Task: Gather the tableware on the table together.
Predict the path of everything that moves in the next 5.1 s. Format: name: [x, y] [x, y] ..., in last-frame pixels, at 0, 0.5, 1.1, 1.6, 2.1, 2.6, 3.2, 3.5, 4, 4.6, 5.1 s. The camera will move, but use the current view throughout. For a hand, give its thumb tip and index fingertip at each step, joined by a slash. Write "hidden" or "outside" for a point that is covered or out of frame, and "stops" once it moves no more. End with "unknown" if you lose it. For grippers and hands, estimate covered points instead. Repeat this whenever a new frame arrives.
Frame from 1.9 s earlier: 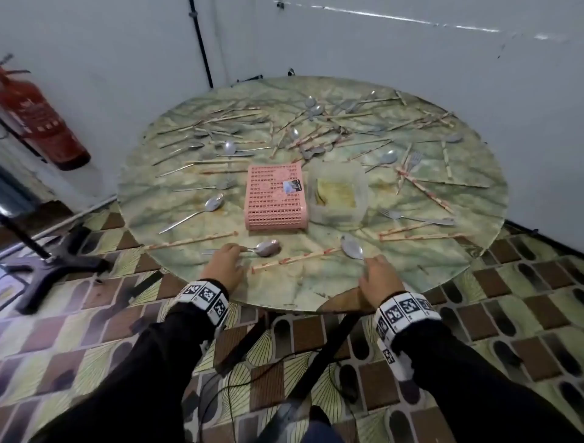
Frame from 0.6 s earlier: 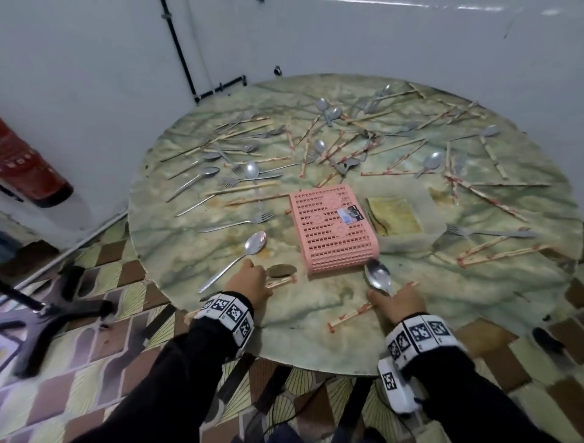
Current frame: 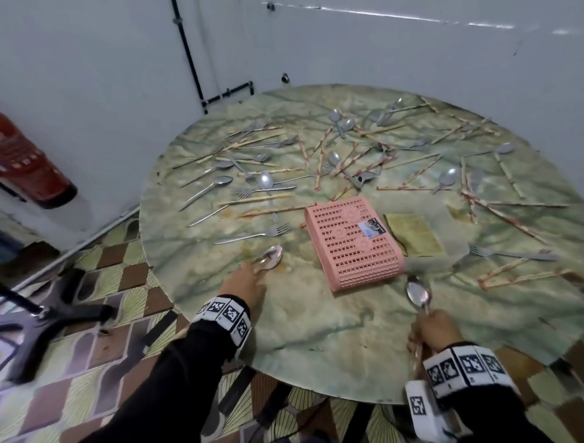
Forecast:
metal spoon: [266, 258] [266, 256] [220, 196] [224, 201] [228, 211] [223, 197] [221, 190] [209, 172] [227, 135] [214, 194] hidden
metal spoon: [421, 300] [376, 239] [261, 221] [258, 219] [248, 222] [263, 212] [293, 199] [295, 203] [299, 202] [295, 190] [276, 178]
wrapped chopsticks: [258, 263] [235, 230] [212, 197] [213, 200] [213, 207] [204, 197] [202, 187] [190, 170] [211, 135] [200, 184] [223, 153]
wrapped chopsticks: [417, 347] [372, 253] [262, 228] [260, 227] [254, 231] [275, 229] [304, 213] [306, 215] [307, 220] hidden hidden
metal spoon: [268, 264] [254, 265] [228, 203] [230, 208] [227, 217] [230, 200] [229, 190] [218, 174] [237, 145] [218, 204] hidden
metal fork: [254, 236] [254, 236] [254, 236] [263, 228] hidden hidden hidden hidden hidden hidden hidden
wrapped chopsticks: [255, 200] [255, 200] [255, 200] [255, 200] [251, 201] [261, 199] [273, 198] [274, 196] [286, 186] [264, 211] [245, 209]
left hand: [262, 281]/[252, 269] [243, 267]/[239, 269] [212, 212]/[212, 211] [208, 210]/[210, 212] [215, 219]/[215, 219] [212, 209]/[206, 210] [215, 214]/[197, 201] [204, 194]/[190, 185] [221, 151]/[217, 150] [204, 197]/[203, 194] [236, 181]/[230, 174]
right hand: [418, 319]/[411, 331] [351, 259]/[343, 263] [243, 228]/[256, 237] [255, 222]/[258, 233] [247, 236]/[251, 242] [259, 228]/[261, 229] [284, 213]/[278, 209] [284, 215]/[278, 214] [282, 214]/[286, 212] [279, 195]/[272, 197] [266, 185]/[257, 187]

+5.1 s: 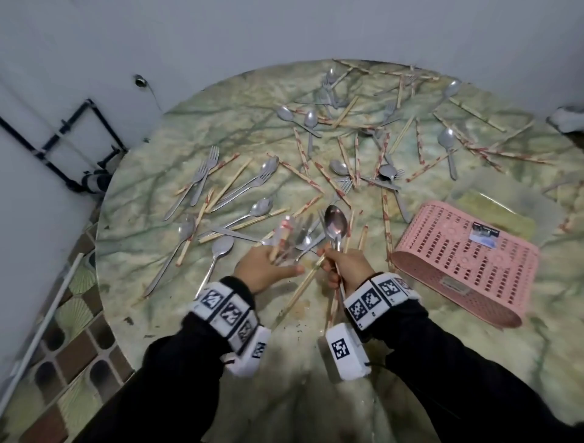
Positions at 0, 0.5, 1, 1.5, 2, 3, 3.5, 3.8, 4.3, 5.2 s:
metal spoon: [238, 290] [238, 290] [238, 290] [241, 278] hidden hidden hidden hidden hidden hidden
metal fork: [304, 255] [304, 255] [304, 255] [283, 267] hidden hidden hidden hidden hidden hidden
bunch of cutlery and chopsticks: hidden [295, 250] [236, 238] [243, 268] [231, 259] [113, 176] [133, 148] [157, 135] [175, 127] [188, 124]
bunch of cutlery and chopsticks: hidden [354, 242] [318, 220] [295, 268] [288, 244] [161, 185] [157, 160] [170, 141] [177, 128] hidden
left hand: [305, 271]/[294, 267] [301, 273]/[298, 275] [243, 251]/[246, 259] [248, 296]/[232, 291] [225, 275]/[225, 276] [110, 184]/[105, 189] [128, 157]/[123, 156] [145, 146]/[150, 147] [168, 132]/[168, 124] [175, 135]/[183, 113]
right hand: [323, 247]/[318, 257] [351, 263]/[360, 259] [323, 230]/[326, 235] [304, 264]/[301, 261] [296, 246]/[289, 237] [164, 192]/[150, 188] [149, 174]/[145, 171] [161, 149]/[163, 154] [165, 123]/[182, 127] [173, 123]/[190, 130]

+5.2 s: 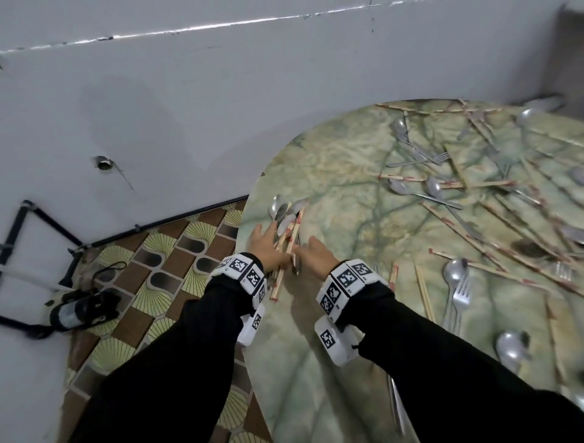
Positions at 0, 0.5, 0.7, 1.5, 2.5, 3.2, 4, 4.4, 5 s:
bunch of cutlery and chopsticks: [287, 233] [272, 245] stops
bunch of forks and chopsticks: [383, 306] [383, 306] [383, 306] [391, 301] [402, 304] [406, 246] outside [446, 412] [432, 351]
bunch of spoons, forks and chopsticks: [449, 294] [449, 294] [449, 294] [444, 290] [417, 288] [503, 236] outside outside [541, 367]
metal spoon: outside outside outside outside outside outside outside [451, 409] hidden
wrapped chopsticks: [463, 424] [463, 424] [463, 424] [463, 424] [463, 424] [463, 424] [463, 424] [463, 424] [471, 440]
metal fork: [534, 406] [534, 406] [534, 406] [534, 406] [534, 406] [534, 406] [534, 406] [534, 406] [506, 396]
left hand: [288, 259]/[277, 220] [330, 289]/[317, 263] [378, 332]/[356, 302] [401, 324]/[383, 316] [409, 326]/[400, 324] [420, 276]/[402, 261] outside outside/[430, 442] [465, 386]/[433, 378]
right hand: [293, 247]/[305, 245] [434, 297]/[427, 287] [491, 338]/[489, 324] [439, 324]/[450, 308] [437, 325]/[436, 326] [509, 262]/[514, 268] outside outside [523, 392]/[538, 394]

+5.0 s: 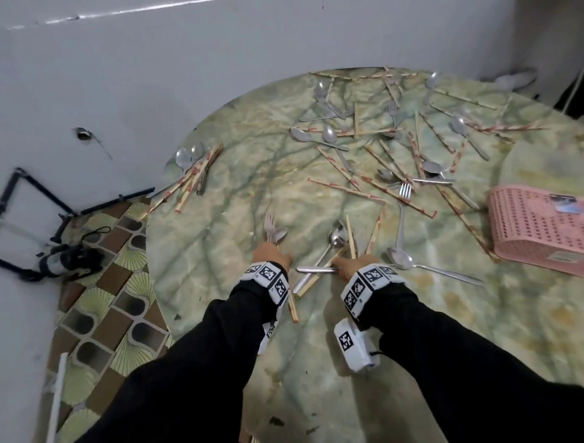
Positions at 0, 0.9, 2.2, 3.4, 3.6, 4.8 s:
bunch of forks and chopsticks: [271, 233] [302, 233] [350, 220] [370, 240] [368, 242] [214, 186]
bunch of spoons, forks and chopsticks: [353, 247] [355, 250] [408, 224] [406, 264] [405, 264] [267, 190]
wrapped chopsticks: [288, 288] [299, 223] hidden hidden hidden hidden
metal spoon: [324, 254] [324, 254] [351, 212] hidden hidden hidden
wrapped chopsticks: [321, 271] [321, 271] [348, 213] hidden hidden hidden
metal spoon: [431, 268] [431, 268] [431, 268] [407, 277] [406, 276] [254, 198]
left hand: [292, 256]/[278, 256] [305, 249]/[296, 251] [352, 234]/[356, 239] [373, 262]/[363, 262] [375, 266]/[365, 267] [215, 202]/[219, 203]
right hand: [332, 259]/[343, 261] [351, 270]/[359, 277] [403, 240]/[402, 249] [414, 286]/[431, 289] [411, 288]/[427, 290] [265, 210]/[263, 210]

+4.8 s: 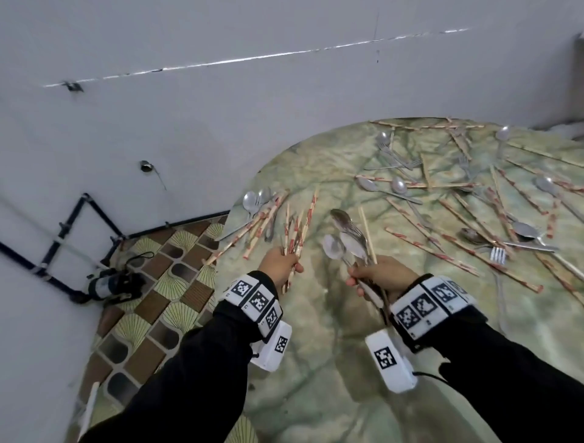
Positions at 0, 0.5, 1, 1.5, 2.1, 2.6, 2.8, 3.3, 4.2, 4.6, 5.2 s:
bunch of cutlery and chopsticks: [254, 222] [254, 222] [254, 222] [267, 206] [271, 224] [270, 220] [268, 221] [273, 220] [277, 216] [274, 224] [273, 221]
bunch of forks and chopsticks: [295, 239] [247, 205] [256, 205] hidden hidden hidden hidden hidden hidden hidden hidden
bunch of spoons, forks and chopsticks: [358, 251] [292, 207] [291, 215] hidden hidden hidden hidden hidden hidden hidden hidden
left hand: [294, 256]/[298, 258] [244, 222]/[250, 220] [253, 215]/[259, 216] [275, 210]/[275, 205] [246, 238]/[236, 222] [261, 229]/[257, 227] [266, 239]/[253, 210] [273, 246]/[262, 239] [281, 221]/[272, 215] [258, 218]/[238, 213] [257, 237]/[254, 220]
right hand: [352, 273]/[354, 275] [286, 223]/[282, 224] [273, 217]/[292, 220] [264, 195]/[265, 202] [278, 220]/[303, 225] [288, 213]/[296, 220] [297, 204]/[302, 213] [298, 207]/[301, 214] [292, 209]/[297, 215] [300, 220]/[312, 221] [299, 234]/[310, 239]

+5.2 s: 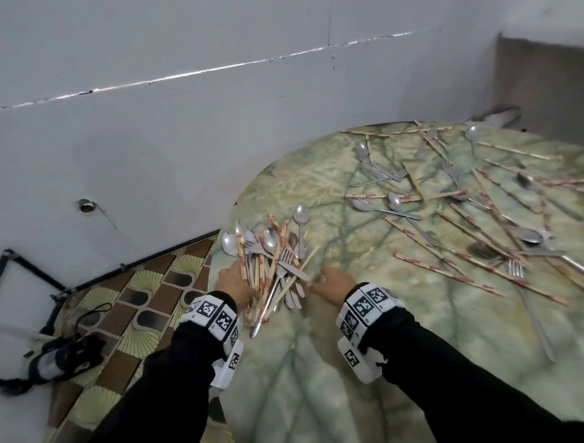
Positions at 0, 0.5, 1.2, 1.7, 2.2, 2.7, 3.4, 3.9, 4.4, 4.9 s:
wrapped chopsticks: [449, 275] [449, 275] [450, 278] [419, 228] [421, 230] [430, 218] [449, 228] [485, 175] [503, 272] [510, 276]
metal spoon: hidden [539, 264] [532, 254] [514, 248] [508, 249] [550, 229] hidden hidden hidden hidden
bunch of wrapped chopsticks: hidden [498, 246] [498, 246] [498, 246] [498, 246] [498, 246] [498, 246] [506, 241] outside outside
metal fork: [531, 309] [531, 309] [531, 309] [531, 309] [531, 309] [531, 309] [531, 309] [531, 309] [534, 332] hidden
left hand: [255, 292]/[246, 269] [401, 308]/[390, 288] [452, 261]/[431, 269] [429, 234]/[421, 243] [437, 250]/[423, 252] [450, 229]/[437, 236] [469, 246]/[463, 250] [489, 200]/[499, 205] [515, 301]/[499, 301] [518, 307]/[497, 306]
right hand: [308, 283]/[319, 284] [468, 329]/[463, 313] [502, 274]/[489, 264] [504, 244]/[499, 246] [516, 262]/[518, 263] [559, 225]/[557, 225] [517, 232]/[516, 235] [506, 262]/[506, 254] outside [575, 269]/[577, 276]

